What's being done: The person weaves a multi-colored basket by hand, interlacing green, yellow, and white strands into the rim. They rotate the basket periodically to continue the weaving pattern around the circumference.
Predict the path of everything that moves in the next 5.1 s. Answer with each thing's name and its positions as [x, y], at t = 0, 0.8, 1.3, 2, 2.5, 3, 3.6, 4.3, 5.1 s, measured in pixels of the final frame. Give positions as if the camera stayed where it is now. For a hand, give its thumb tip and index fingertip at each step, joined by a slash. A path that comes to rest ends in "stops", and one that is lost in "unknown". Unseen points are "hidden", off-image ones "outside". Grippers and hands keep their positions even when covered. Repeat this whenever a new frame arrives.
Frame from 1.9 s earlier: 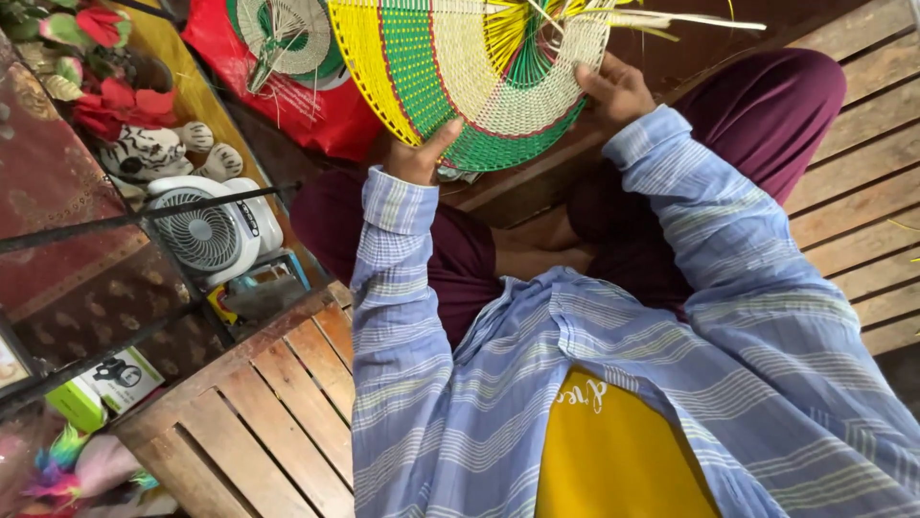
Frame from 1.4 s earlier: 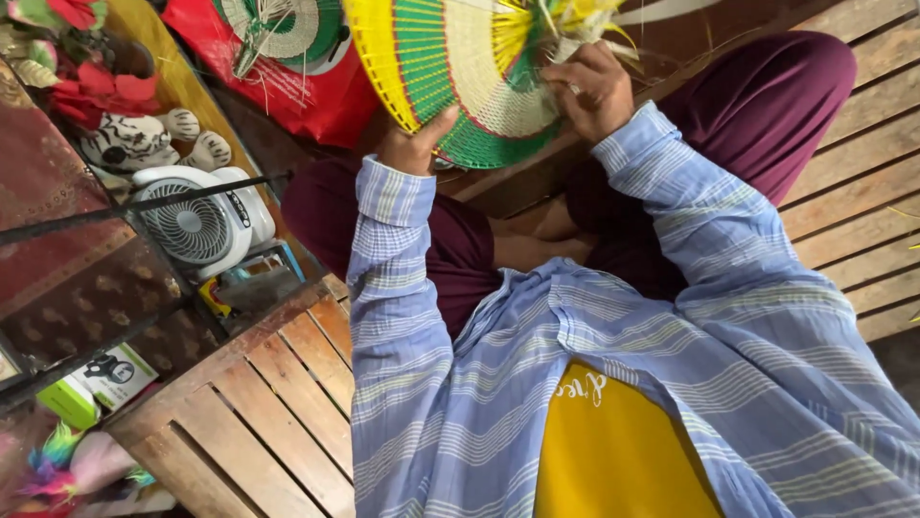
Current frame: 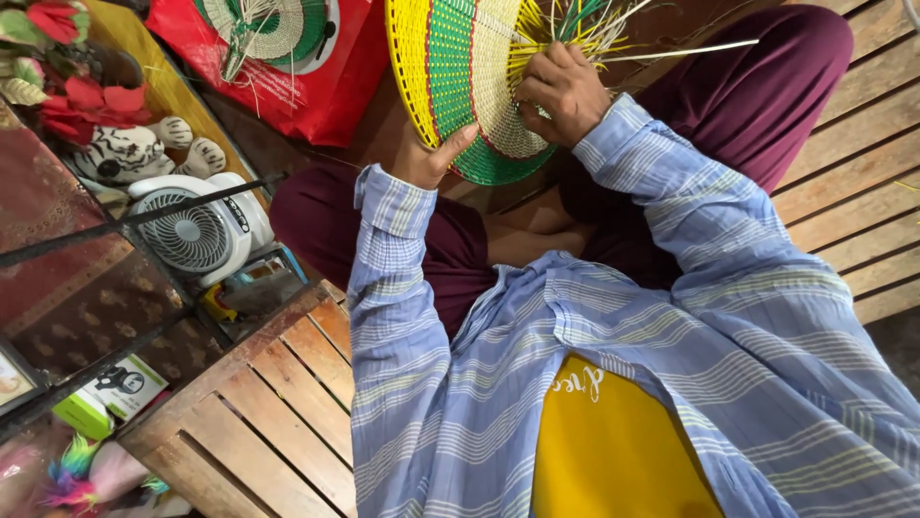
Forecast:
yellow, green and white woven basket piece: [486, 78] [462, 83] [480, 74] [496, 73] [492, 77] [493, 80] [491, 85] stops
left hand: [474, 130]/[475, 106] [422, 125]/[421, 101] [442, 94]/[434, 77] [421, 78]/[388, 40] [418, 79]/[387, 42] [423, 79]/[392, 41] stops
right hand: [523, 99]/[523, 96] [499, 113]/[500, 104] [498, 108]/[510, 108] [552, 50]/[563, 48] [516, 98]/[521, 110] [526, 99]/[524, 109] [552, 70]/[556, 74] [510, 104]/[523, 115] [512, 114]/[524, 119]

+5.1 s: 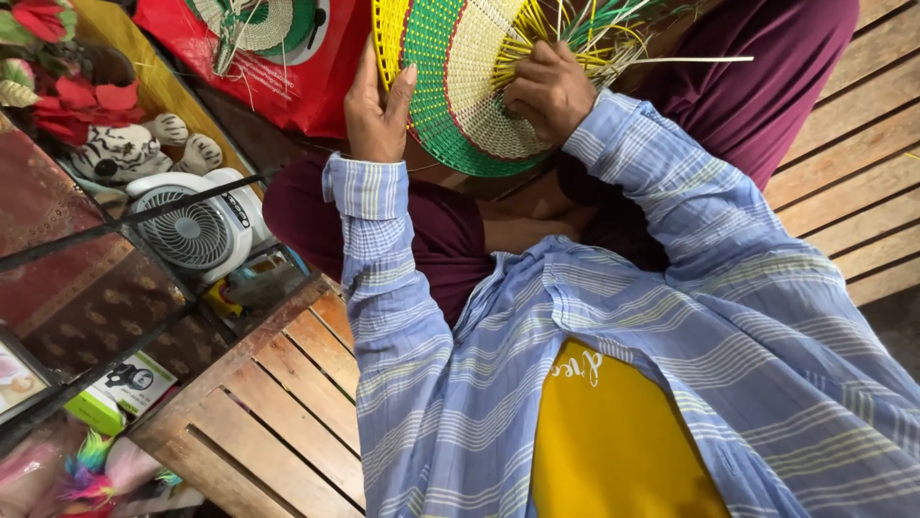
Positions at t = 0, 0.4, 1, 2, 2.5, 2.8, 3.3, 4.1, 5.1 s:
right hand: [502, 95]/[515, 100] [555, 34]/[555, 38] [510, 92]/[511, 100] [539, 54]/[541, 58] [502, 103]/[513, 106] [508, 104]/[514, 106] [510, 96]/[516, 104] stops

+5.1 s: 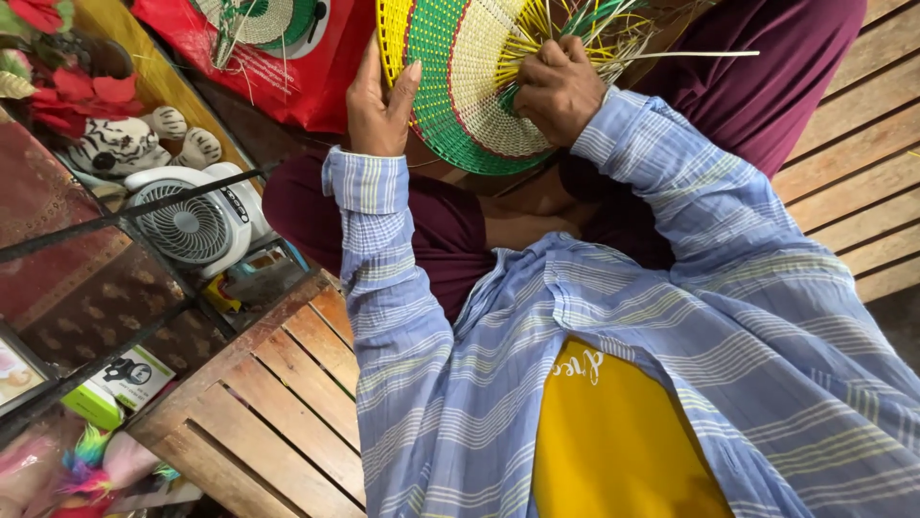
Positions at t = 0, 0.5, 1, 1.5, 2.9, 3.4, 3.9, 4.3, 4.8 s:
yellow, green and white woven basket piece: [482, 68] [486, 67] [483, 67] [483, 67] hidden outside [440, 5] outside [401, 3]
left hand: [417, 63]/[388, 21] [423, 63]/[390, 14] [419, 62]/[390, 18] [419, 62]/[388, 17] [348, 25]/outside [369, 32]/[359, 9] [295, 36]/[294, 10] [443, 52]/[447, 36] [333, 23]/[331, 29]
right hand: [517, 96]/[520, 105] [555, 40]/[555, 45] [519, 90]/[520, 103] [536, 86]/[523, 96] unknown

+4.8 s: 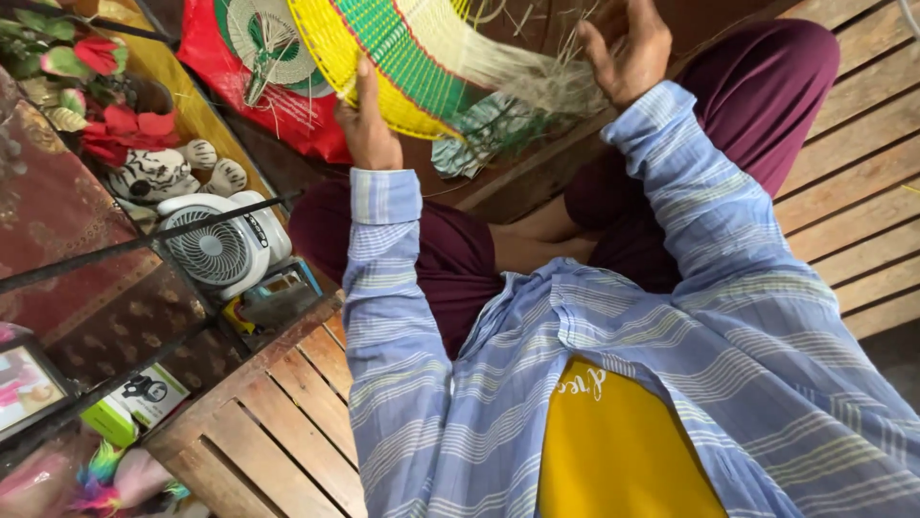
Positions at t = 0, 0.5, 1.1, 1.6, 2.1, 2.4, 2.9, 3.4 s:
yellow, green and white woven basket piece: [424, 50] [492, 76] [480, 67] [450, 68] [442, 65] [462, 68] [466, 69] [444, 73]
left hand: [365, 67]/[361, 72] [449, 96]/[447, 131] [429, 89]/[438, 91] [401, 103]/[403, 135] [400, 94]/[413, 113] [414, 97]/[420, 121] [428, 107]/[436, 111] [407, 108]/[395, 148]
right hand: [581, 20]/[607, 18] [545, 51]/[560, 43] [535, 46]/[542, 55] unknown

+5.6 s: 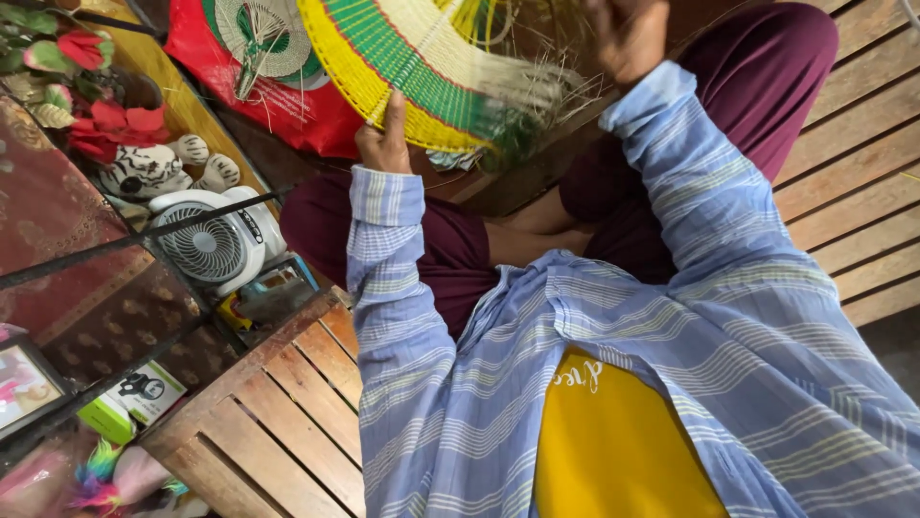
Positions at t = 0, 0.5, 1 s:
yellow, green and white woven basket piece: [420, 58] [403, 49] [456, 46]
left hand: [396, 97]/[405, 123] [390, 94]/[404, 94] [427, 112]/[423, 93]

